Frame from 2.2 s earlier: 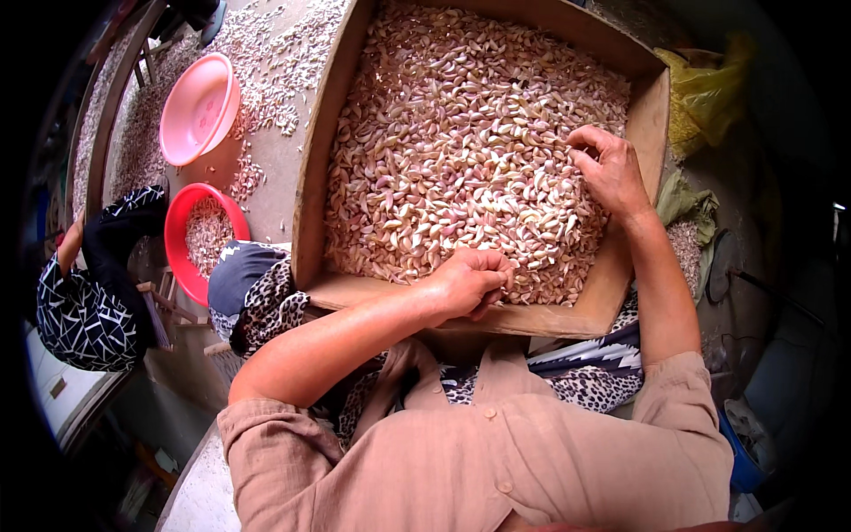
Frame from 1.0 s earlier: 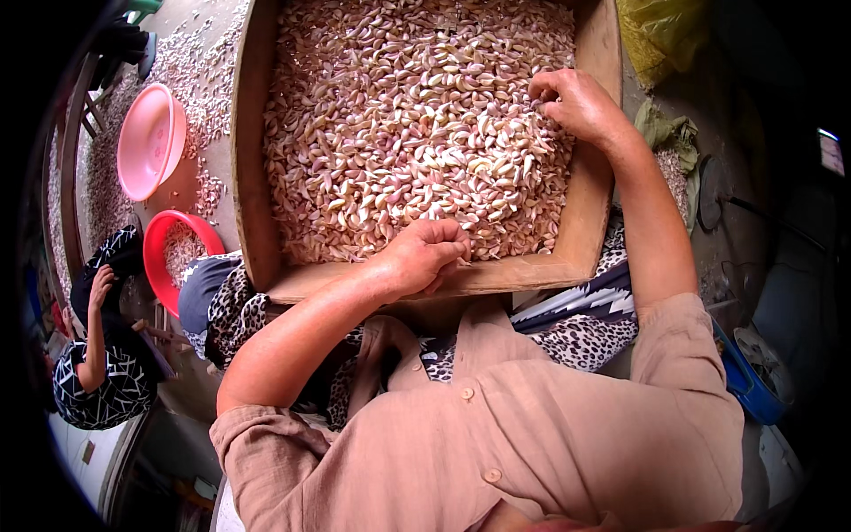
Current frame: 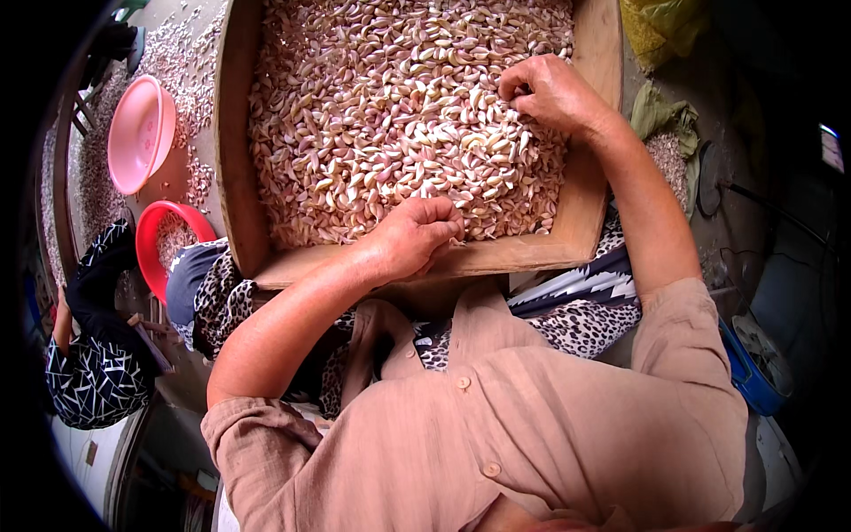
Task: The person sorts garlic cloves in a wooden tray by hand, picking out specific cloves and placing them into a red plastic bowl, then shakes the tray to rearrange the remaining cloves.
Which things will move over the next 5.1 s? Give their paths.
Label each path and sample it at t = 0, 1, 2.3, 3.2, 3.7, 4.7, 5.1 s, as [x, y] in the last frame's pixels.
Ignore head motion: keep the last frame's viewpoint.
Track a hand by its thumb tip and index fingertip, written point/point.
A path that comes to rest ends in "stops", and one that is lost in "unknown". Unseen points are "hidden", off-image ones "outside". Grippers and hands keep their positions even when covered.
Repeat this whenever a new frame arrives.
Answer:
left hand: [461, 225]/[459, 242] [480, 248]/[478, 254] [430, 167]/[458, 200] [470, 188]/[459, 234] [479, 193]/[469, 233] [475, 217]/[480, 228] [472, 218]/[474, 233]
right hand: [523, 100]/[508, 94] [514, 139]/[505, 128] [451, 142]/[444, 138] [480, 72]/[483, 31] [443, 125]/[431, 55] [494, 69]/[490, 63] [520, 62]/[511, 54]

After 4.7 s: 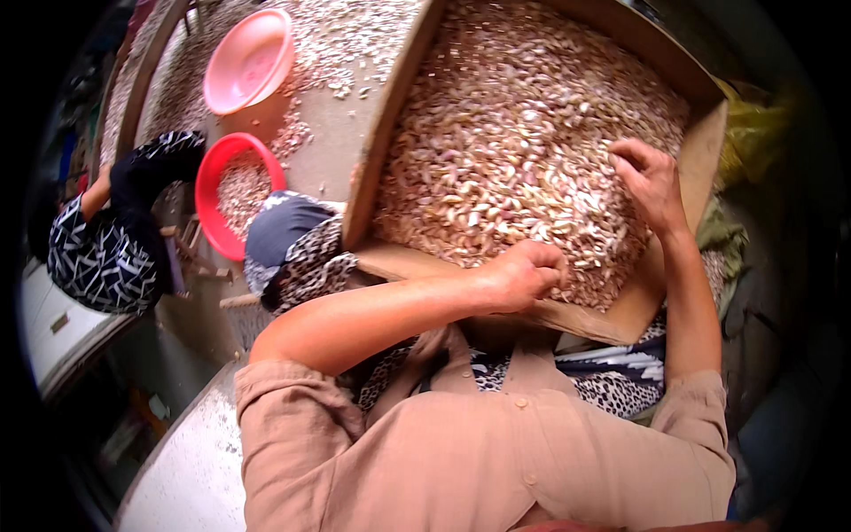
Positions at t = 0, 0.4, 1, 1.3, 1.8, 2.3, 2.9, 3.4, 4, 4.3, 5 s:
left hand: [562, 278]/[564, 288] [561, 278]/[558, 291] [554, 283]/[550, 294] [551, 282]/[547, 293] [548, 281]/[539, 293] [549, 280]/[542, 292] [551, 288]/[545, 299] [550, 291]/[544, 303] [544, 289]/[539, 298] stops
right hand: [617, 160]/[615, 153] [636, 160]/[631, 150] [624, 156]/[621, 144] [644, 167]/[636, 153] [652, 174]/[642, 158] [655, 177]/[644, 158] [558, 251]/[545, 215] [641, 226]/[636, 217] [651, 191]/[643, 175] [636, 204]/[629, 189] [604, 212]/[598, 200]

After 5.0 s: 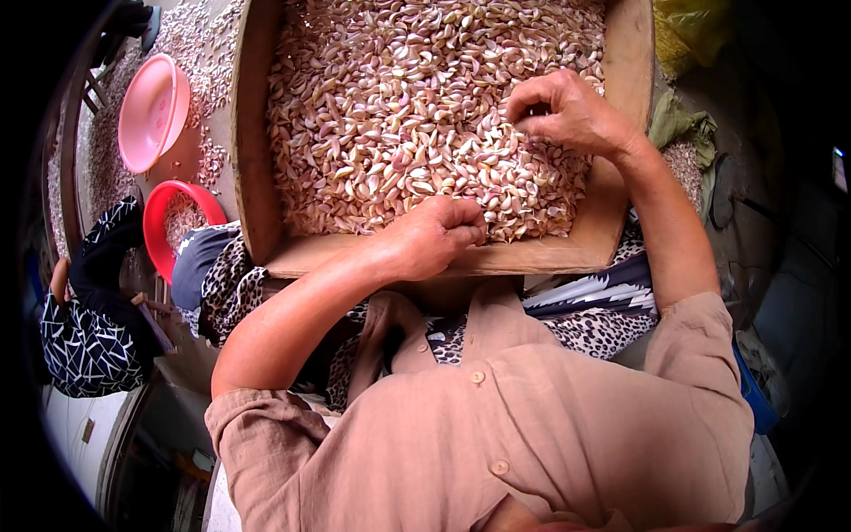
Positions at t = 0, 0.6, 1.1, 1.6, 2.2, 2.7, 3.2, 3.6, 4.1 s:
garlic clove: hidden [488, 141] [468, 168] [464, 162] [467, 169] [477, 173] [496, 262] [504, 233] hidden
left hand: [479, 236]/[477, 245] [482, 223]/[483, 237] [466, 167]/[476, 191] [463, 165]/[469, 190] [460, 174]/[470, 188] [473, 175]/[480, 196] [504, 242]/[498, 265] [501, 232]/[485, 260] [463, 169]/[480, 204]
right hand: [526, 128]/[516, 117] [502, 149]/[492, 142] [490, 169]/[486, 162] [492, 171]/[495, 168] [487, 173]/[485, 164] [499, 168]/[495, 160] [506, 133]/[493, 122] [479, 145]/[477, 136] [487, 167]/[474, 165]

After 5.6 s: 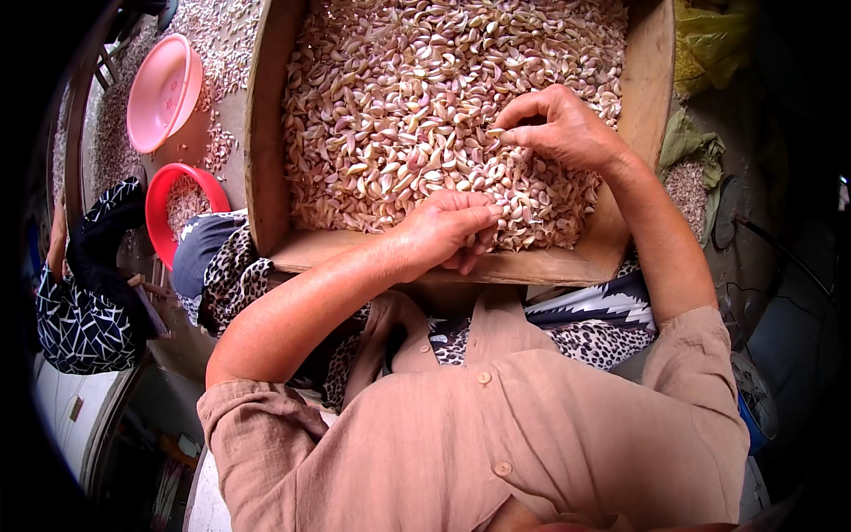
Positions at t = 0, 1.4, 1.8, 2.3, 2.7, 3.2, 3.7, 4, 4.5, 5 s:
left hand: [498, 210]/[485, 240] [529, 269]/[480, 290] [525, 261]/[475, 283] [522, 252]/[473, 276] [522, 242]/[477, 268] [519, 232]/[480, 259] [512, 224]/[475, 253] [497, 202]/[474, 232] [431, 147]/[455, 175] [470, 174]/[460, 205]
right hand: [508, 140]/[501, 133] [459, 123]/[451, 120] [570, 92]/[564, 72] [555, 116]/[565, 103] [482, 133]/[480, 130] [496, 130]/[492, 123] [482, 139]/[482, 138] [480, 136]/[479, 131] [469, 179]/[464, 161] [489, 119]/[507, 87]

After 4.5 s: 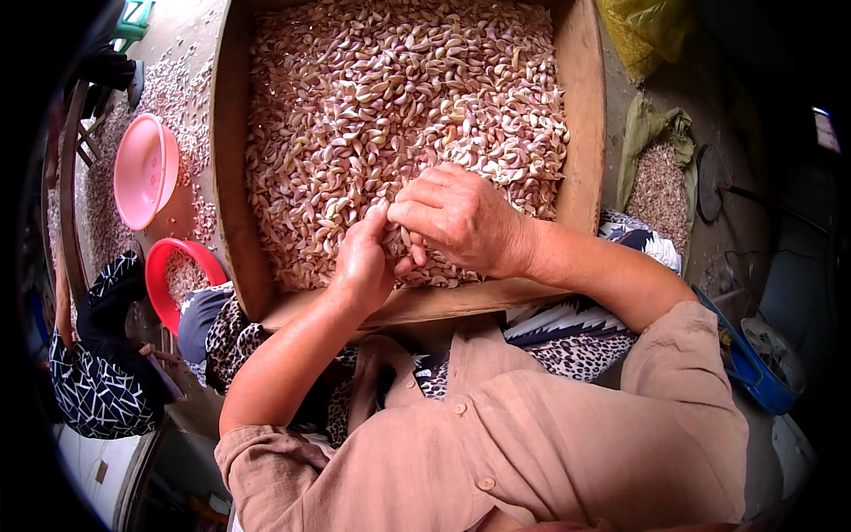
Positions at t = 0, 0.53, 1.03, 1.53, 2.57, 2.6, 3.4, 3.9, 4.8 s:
left hand: [382, 199]/[409, 222] [420, 219]/[416, 249] [442, 248]/[441, 273] [452, 252]/[421, 291] [460, 260]/[423, 295] [460, 261]/[423, 295] stops
right hand: [414, 227]/[404, 212] [433, 160]/[444, 125] [459, 252]/[454, 233] [510, 224]/[508, 212] [502, 249]/[508, 231] [504, 243]/[511, 225] [491, 155]/[481, 148] [513, 128]/[498, 119] [430, 118]/[421, 70]

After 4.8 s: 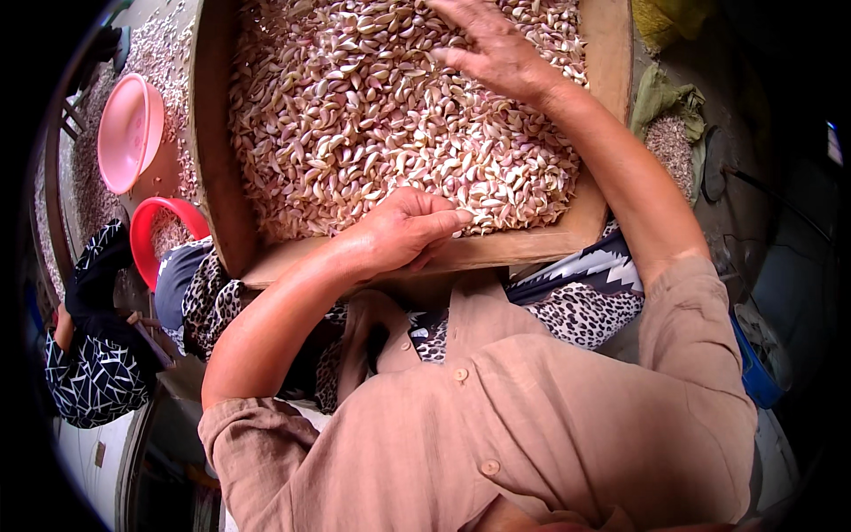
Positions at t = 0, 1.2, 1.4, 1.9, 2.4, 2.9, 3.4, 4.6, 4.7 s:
garlic clove: hidden hidden hidden hidden hidden hidden [306, 145] [419, 96] [414, 123]
left hand: [468, 214]/[428, 247] [460, 204]/[421, 238] [462, 203]/[424, 237] [451, 176]/[450, 215] [475, 193]/[449, 236] [505, 304]/[439, 323] [484, 229]/[435, 286] [392, 129]/[415, 184] [373, 127]/[410, 164]
right hand: [436, 55]/[428, 6] [560, 184]/[550, 166] [551, 186]/[540, 166] [504, 197]/[505, 190] [464, 117]/[463, 106] [305, 173]/[304, 152] [319, 151]/[322, 146] [412, 98]/[413, 91] [408, 129]/[406, 119]

